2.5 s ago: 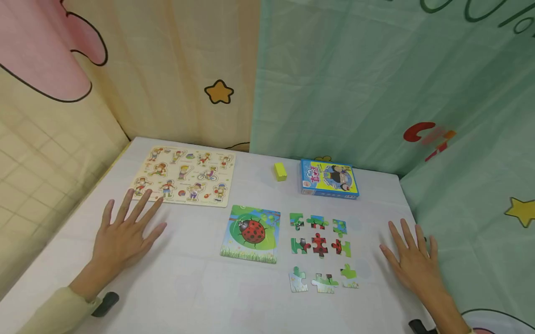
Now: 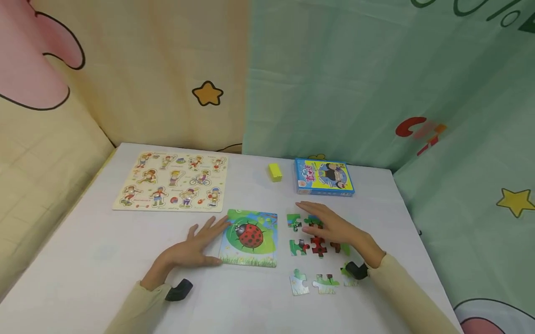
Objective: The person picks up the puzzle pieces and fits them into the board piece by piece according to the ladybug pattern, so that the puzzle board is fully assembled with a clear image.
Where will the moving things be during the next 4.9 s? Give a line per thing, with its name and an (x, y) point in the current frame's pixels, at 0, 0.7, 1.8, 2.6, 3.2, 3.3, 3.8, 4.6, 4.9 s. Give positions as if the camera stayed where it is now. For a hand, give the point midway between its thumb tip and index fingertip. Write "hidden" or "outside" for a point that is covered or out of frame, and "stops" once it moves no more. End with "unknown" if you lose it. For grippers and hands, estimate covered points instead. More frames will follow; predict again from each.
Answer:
green corner puzzle piece: (294, 221) (294, 221) (295, 221) (281, 221) (266, 224) (262, 225) (246, 227) (238, 221) (238, 220)
right hand: (298, 218) (293, 222) (293, 224) (282, 223) (267, 224) (263, 224) (248, 227) (241, 228) (240, 228)

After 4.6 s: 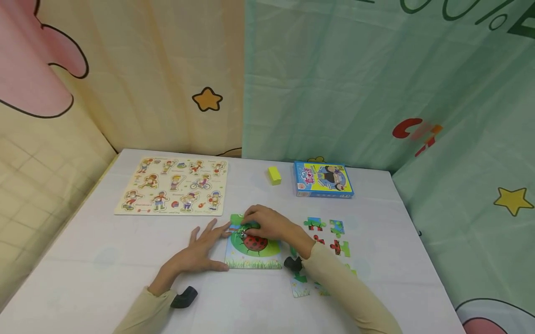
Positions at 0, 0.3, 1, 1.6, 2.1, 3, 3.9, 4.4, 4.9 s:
right hand: (241, 231) (240, 230) (239, 230) (239, 229) (241, 228) (280, 226) (310, 227) (315, 227) (314, 227)

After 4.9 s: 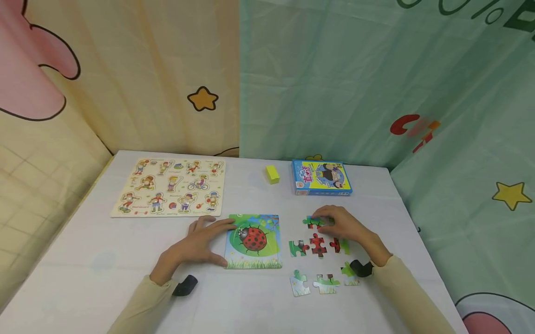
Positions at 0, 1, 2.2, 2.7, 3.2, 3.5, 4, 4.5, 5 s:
blue, green and red edge puzzle piece: (313, 222) (301, 219) (265, 224) (258, 225) (254, 224) stops
left hand: (230, 247) (229, 237) (231, 237) (235, 234) (236, 227) (237, 226) (240, 226) (242, 230) (241, 231)
right hand: (313, 226) (302, 224) (266, 227) (258, 230) (256, 230) (255, 230) (255, 230) (253, 230) (252, 226)

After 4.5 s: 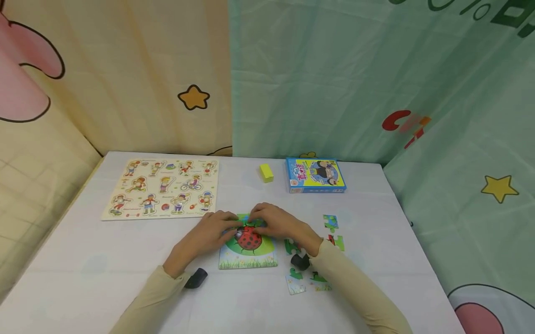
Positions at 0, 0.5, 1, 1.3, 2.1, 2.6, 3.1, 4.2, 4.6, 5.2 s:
right hand: (248, 229) (247, 226) (249, 228) (249, 228) (250, 228) (264, 224) (294, 220) (332, 222) stops

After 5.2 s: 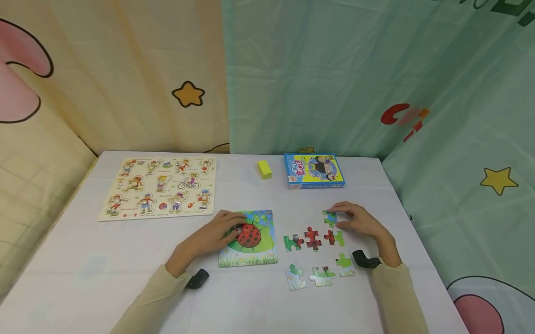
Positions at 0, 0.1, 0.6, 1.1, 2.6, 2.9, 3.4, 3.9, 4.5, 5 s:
blue and green corner puzzle piece: (329, 217) (329, 217) (329, 217) (322, 213) (277, 218) (270, 220) (265, 222) stops
right hand: (331, 220) (331, 220) (331, 219) (324, 216) (279, 219) (272, 222) (265, 224) stops

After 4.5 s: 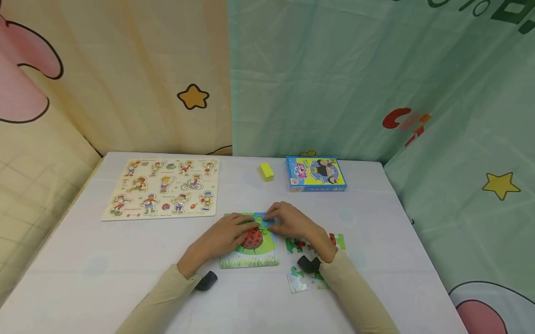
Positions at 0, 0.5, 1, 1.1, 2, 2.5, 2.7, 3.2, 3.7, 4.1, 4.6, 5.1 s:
left hand: (251, 231) (252, 233) (251, 232) (251, 232) (249, 229) (238, 241) (234, 242) (232, 243) (231, 245) stops

